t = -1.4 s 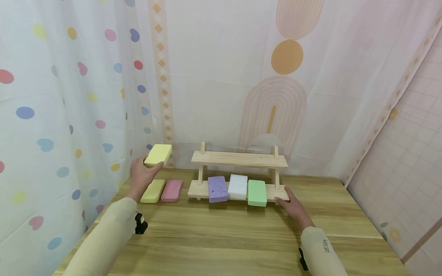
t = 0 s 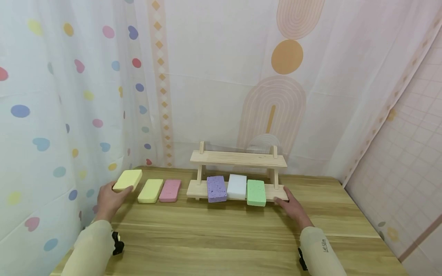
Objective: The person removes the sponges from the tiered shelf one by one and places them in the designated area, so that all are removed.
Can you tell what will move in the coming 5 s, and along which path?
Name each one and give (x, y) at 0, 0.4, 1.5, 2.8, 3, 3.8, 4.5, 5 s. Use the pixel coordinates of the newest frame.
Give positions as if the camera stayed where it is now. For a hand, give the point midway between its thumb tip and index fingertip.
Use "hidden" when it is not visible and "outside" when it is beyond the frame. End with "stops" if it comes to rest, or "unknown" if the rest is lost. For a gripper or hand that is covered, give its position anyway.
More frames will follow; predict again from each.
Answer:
yellow sponge: (128, 180) (129, 184) (132, 189) stops
left hand: (118, 185) (118, 187) (116, 187) (146, 174) (152, 174) (182, 177) (202, 186) (208, 191)

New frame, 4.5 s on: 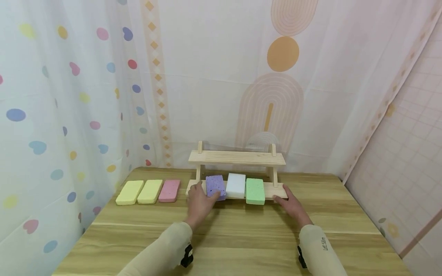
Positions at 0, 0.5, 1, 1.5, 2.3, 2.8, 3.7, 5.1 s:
purple sponge: (215, 187) (215, 187) (216, 187) (215, 187) (210, 187) (196, 188) (171, 196) (161, 212)
left hand: (201, 186) (207, 190) (207, 191) (206, 191) (200, 191) (186, 192) (160, 201) (149, 215)

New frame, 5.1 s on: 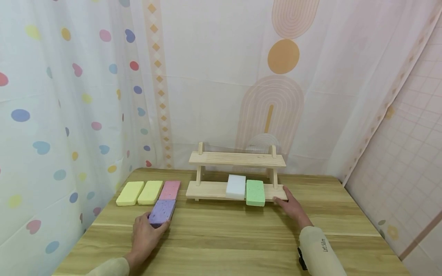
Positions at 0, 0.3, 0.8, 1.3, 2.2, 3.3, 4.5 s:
left hand: (150, 216) (149, 213) (154, 201) (170, 190) (198, 183) (223, 187) (227, 188)

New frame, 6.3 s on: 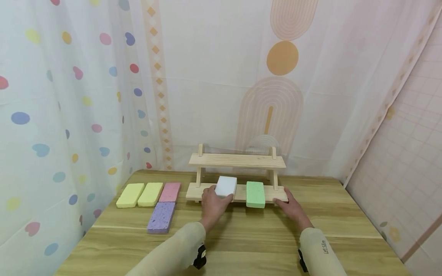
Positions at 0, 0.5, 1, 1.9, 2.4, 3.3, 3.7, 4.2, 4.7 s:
white sponge: (226, 187) (220, 188) (211, 189) (185, 190) (170, 193) (139, 205) (136, 210) (139, 215) (138, 217)
left hand: (215, 190) (209, 191) (200, 192) (175, 192) (160, 196) (128, 209) (126, 214) (128, 218) (125, 212)

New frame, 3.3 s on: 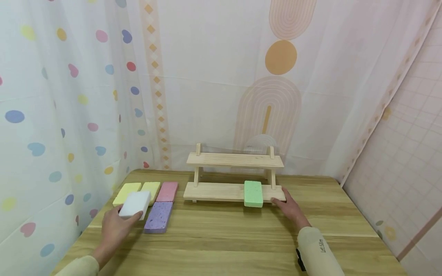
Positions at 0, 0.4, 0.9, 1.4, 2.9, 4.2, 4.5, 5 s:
white sponge: (135, 205) (133, 210) (136, 215) stops
left hand: (125, 209) (123, 214) (125, 218) (122, 212) (176, 189) (219, 186) (226, 189) (237, 192)

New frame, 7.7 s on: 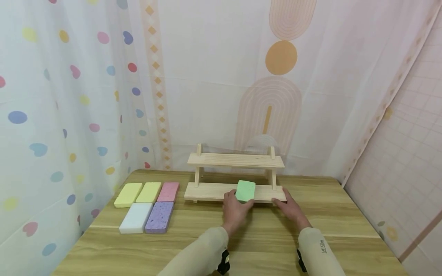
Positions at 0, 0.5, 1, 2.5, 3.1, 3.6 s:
green sponge: (245, 191) (236, 190) (224, 191) (184, 188) (167, 188) (150, 192)
left hand: (235, 195) (226, 194) (213, 194) (174, 191) (157, 191) (139, 195)

